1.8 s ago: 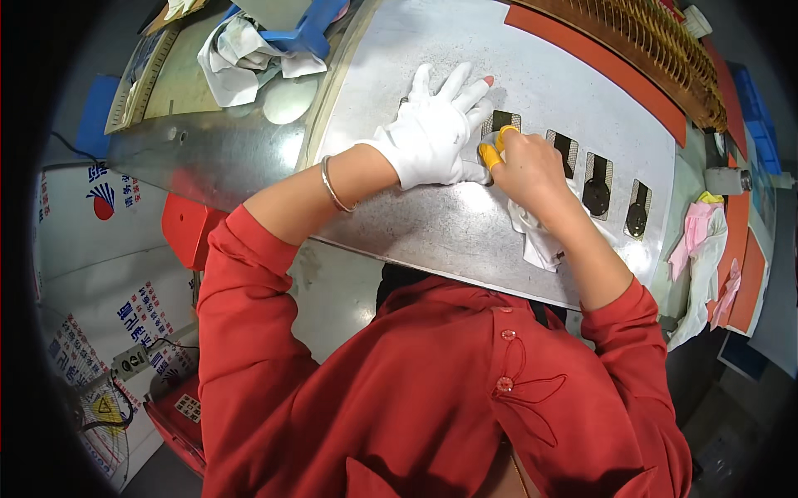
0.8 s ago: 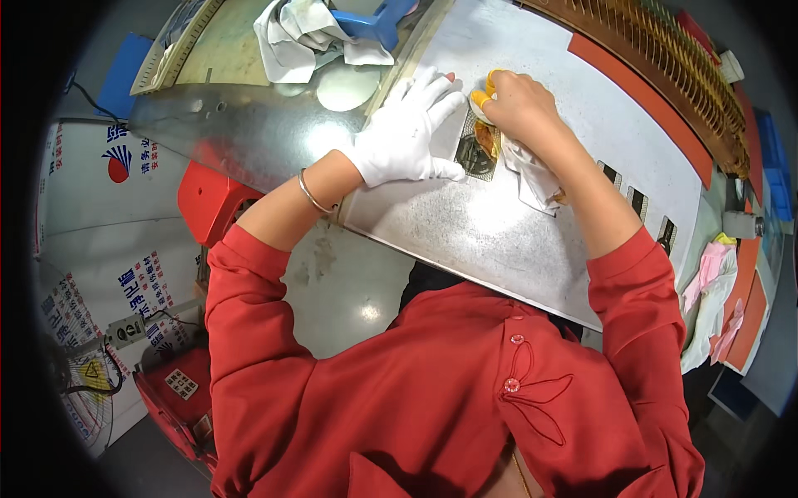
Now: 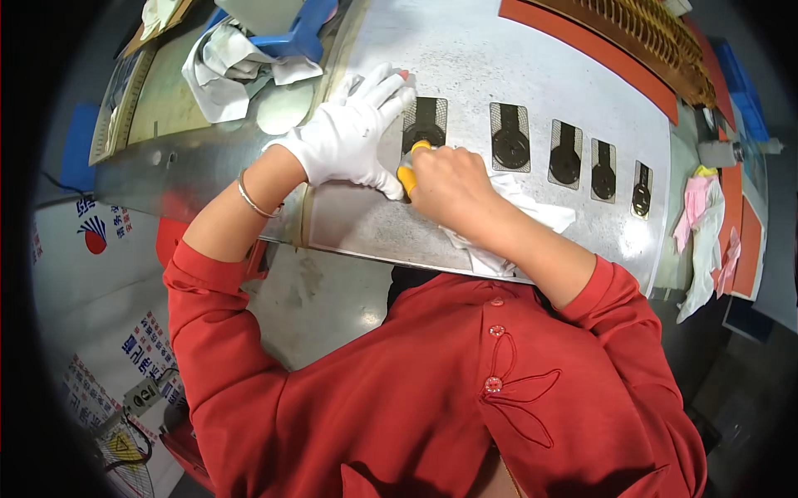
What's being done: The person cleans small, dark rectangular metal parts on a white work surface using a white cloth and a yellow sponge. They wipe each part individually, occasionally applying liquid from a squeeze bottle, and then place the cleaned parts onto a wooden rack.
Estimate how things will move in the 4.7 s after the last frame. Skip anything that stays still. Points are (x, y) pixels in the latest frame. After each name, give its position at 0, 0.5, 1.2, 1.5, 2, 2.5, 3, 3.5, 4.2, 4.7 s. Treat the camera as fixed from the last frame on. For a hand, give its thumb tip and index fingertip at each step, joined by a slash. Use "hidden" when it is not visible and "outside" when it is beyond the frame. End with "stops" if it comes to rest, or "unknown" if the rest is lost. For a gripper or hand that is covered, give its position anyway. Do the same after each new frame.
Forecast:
dark rectangular metal plate: (425, 128) (428, 134) (629, 59) hidden hidden hidden hidden hidden hidden hidden
dark rectangular metal plate: (641, 189) (641, 189) (641, 189) (641, 189) (641, 189) (641, 195) (691, 122) hidden hidden hidden
white cloth with round wiping pad: (480, 243) (549, 281) (644, 291) (651, 296) (654, 297) (650, 293) (649, 296) (653, 296) (650, 292) (646, 296)
left hand: (389, 188)/(408, 90) (414, 163)/(427, 81) (615, 86)/(633, 18) (690, 82)/(690, 39) (694, 90)/(704, 49) (626, 213)/(649, 166) (681, 144)/(699, 94) (698, 98)/(699, 57) (588, 199)/(601, 137) (585, 202)/(597, 144)
right hand: (419, 179)/(425, 176) (529, 250)/(535, 241) (674, 254)/(669, 251) (674, 261)/(670, 260) (675, 262)/(671, 260) (677, 257)/(673, 253) (670, 260)/(668, 259) (676, 267)/(672, 262) (679, 258)/(674, 253) (671, 263)/(667, 259)

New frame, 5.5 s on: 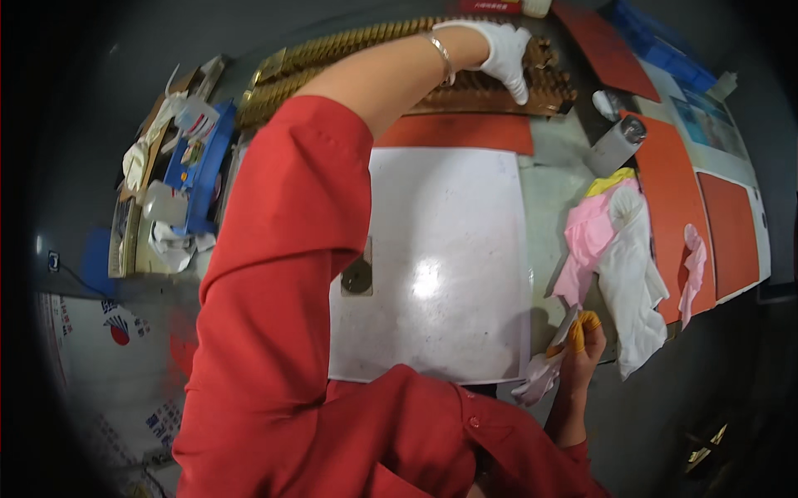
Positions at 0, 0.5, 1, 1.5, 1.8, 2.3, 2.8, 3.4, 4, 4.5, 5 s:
white cloth with round wiping pad: (545, 369) (550, 366) (544, 366) (546, 368) (543, 369) (558, 358) (560, 363) (543, 366) stops
left hand: (520, 98)/(519, 43) (352, 287)/(352, 225) (366, 305)/(361, 237) (508, 97)/(507, 41) (505, 90)/(504, 28) (308, 295)/(299, 224) (318, 290)/(307, 233) (476, 88)/(476, 22) (470, 85)/(471, 21) (446, 97)/(443, 38) (479, 98)/(469, 40)
right hand: (576, 321)/(573, 316) (585, 311)/(582, 304) (573, 316)/(570, 311) (573, 322)/(569, 322) (575, 319)/(570, 318) (591, 307)/(586, 302) (596, 306)/(591, 302) (571, 317)/(568, 315) (570, 323)/(568, 320) stops

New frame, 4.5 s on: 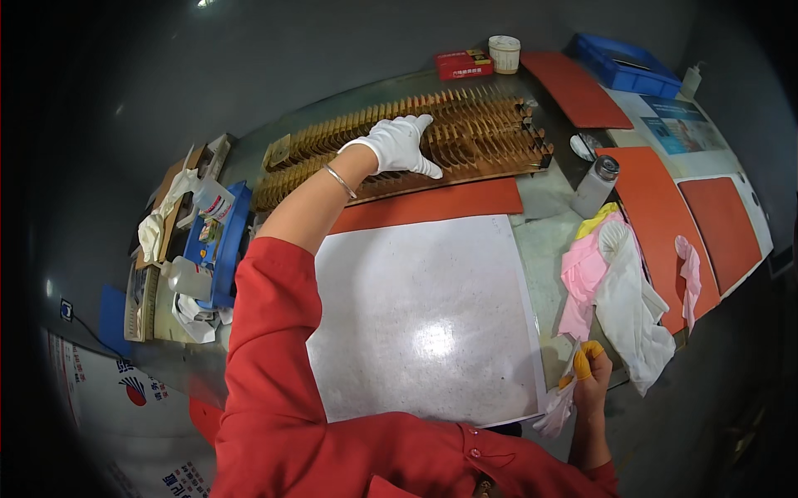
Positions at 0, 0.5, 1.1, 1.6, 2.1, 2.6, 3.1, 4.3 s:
dark rectangular metal plate: hidden hidden hidden (466, 334) (470, 318) stops
dark rectangular metal plate: hidden hidden hidden hidden (431, 336) (418, 326) stops
white cloth with round wiping pad: (557, 405) (557, 403) (558, 398) (561, 396) (564, 396) (570, 393) (581, 388) (597, 381)
left hand: (436, 174)/(426, 118) (465, 171)/(448, 115) (464, 149)/(439, 94) (456, 343)/(458, 301) (419, 343)/(434, 292) (373, 362)/(385, 296) (322, 378)/(324, 312) (275, 336)/(296, 329)
right hand: (578, 354)/(575, 354) (572, 355)/(572, 357) (572, 347)/(570, 347) (581, 336)/(575, 336) (587, 341)/(584, 335) (593, 340)/(590, 333) (603, 333)/(598, 327) (618, 327)/(614, 319)

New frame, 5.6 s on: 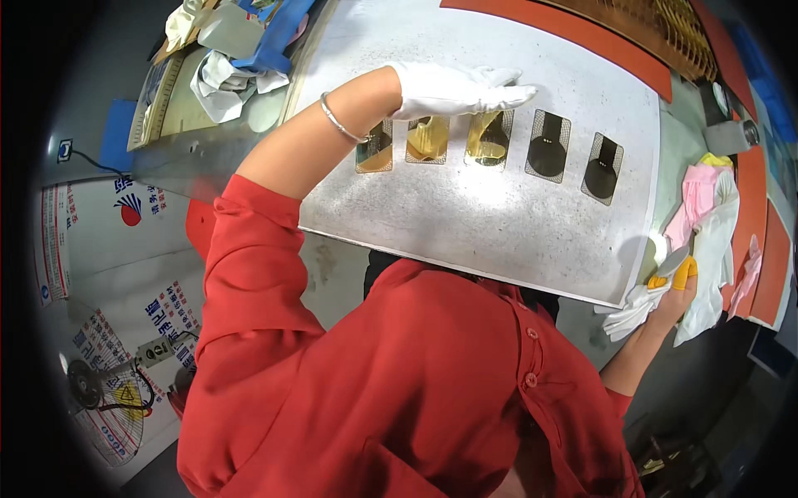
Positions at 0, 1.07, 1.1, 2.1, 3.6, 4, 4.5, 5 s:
white cloth with round wiping pad: (638, 305) (632, 305) (634, 305) (636, 306) (398, 133) (298, 23) outside outside
left hand: (532, 98)/(509, 77) (642, 134)/(597, 94) (647, 138)/(601, 97) (659, 124)/(632, 110) (424, 172)/(399, 110) (240, 52)/(194, 52) (261, 23)/(238, 18) (267, 24)/(242, 22)
right hand: (680, 265)/(679, 254) (677, 264)/(673, 255) (677, 264)/(673, 255) (677, 266)/(673, 257) (388, 113)/(386, 101) outside outside outside

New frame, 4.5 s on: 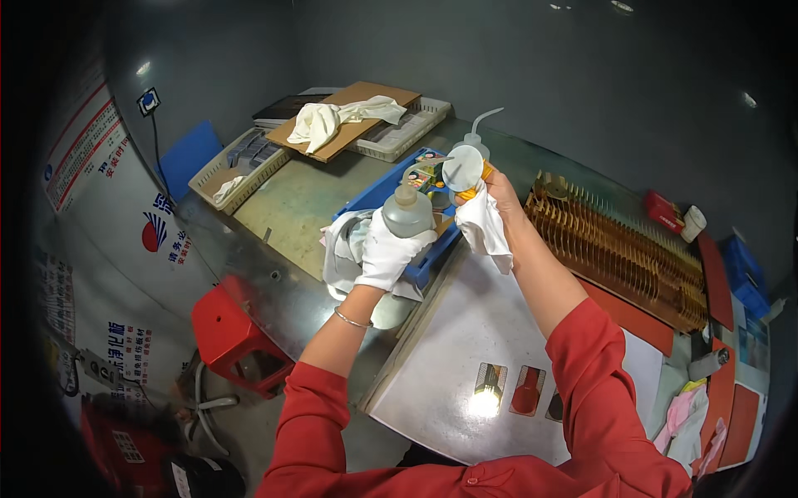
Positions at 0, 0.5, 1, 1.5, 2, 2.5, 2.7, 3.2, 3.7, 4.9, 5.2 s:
white cloth with round wiping pad: (479, 209) (474, 210) (513, 216) (649, 487) (645, 479) (665, 490) (639, 490) (618, 442) (612, 450) (598, 481) (604, 446)
left hand: (433, 237)/(408, 208) (431, 235)/(404, 210) (426, 233)/(385, 196) (667, 419)/(692, 402) (686, 415)/(693, 414) (690, 415)/(703, 390) (620, 416)/(645, 376) (598, 426)/(617, 383) (602, 427)/(621, 386) (588, 440)/(618, 383) (568, 416)/(588, 365)
right hand: (475, 159)/(458, 152) (469, 152)/(454, 152) (518, 156)/(497, 156) (680, 451)/(682, 446) (664, 447)/(665, 446) (694, 459)/(698, 457) (653, 451)/(658, 442) (621, 393)/(624, 388) (615, 403)/(620, 404) (598, 445)/(607, 445) (606, 403)/(609, 400)

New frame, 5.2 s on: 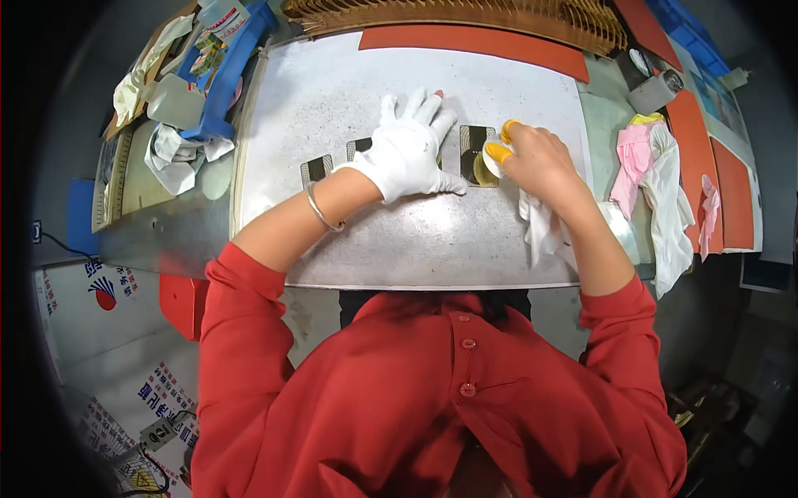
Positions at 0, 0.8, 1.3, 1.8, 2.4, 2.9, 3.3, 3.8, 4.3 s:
white cloth with round wiping pad: (535, 214) (515, 217) (517, 247) (514, 268) (476, 190) (475, 213) (475, 239) (475, 273) (430, 194)
left hand: (459, 184)/(452, 110) (467, 185)/(462, 122) (465, 206)/(463, 119) (450, 203)/(459, 116) (413, 187)/(398, 118) (416, 187)/(410, 121) (414, 196)/(413, 124) (411, 205)/(414, 123) (366, 203)/(343, 135)
right hand: (506, 152)/(513, 148) (484, 154)/(494, 149) (482, 184)/(496, 180) (484, 212)/(497, 208) (438, 131)/(444, 123) (436, 151)/(445, 145) (433, 177)/(447, 172) (437, 211)/(451, 208) (380, 138)/(394, 133)

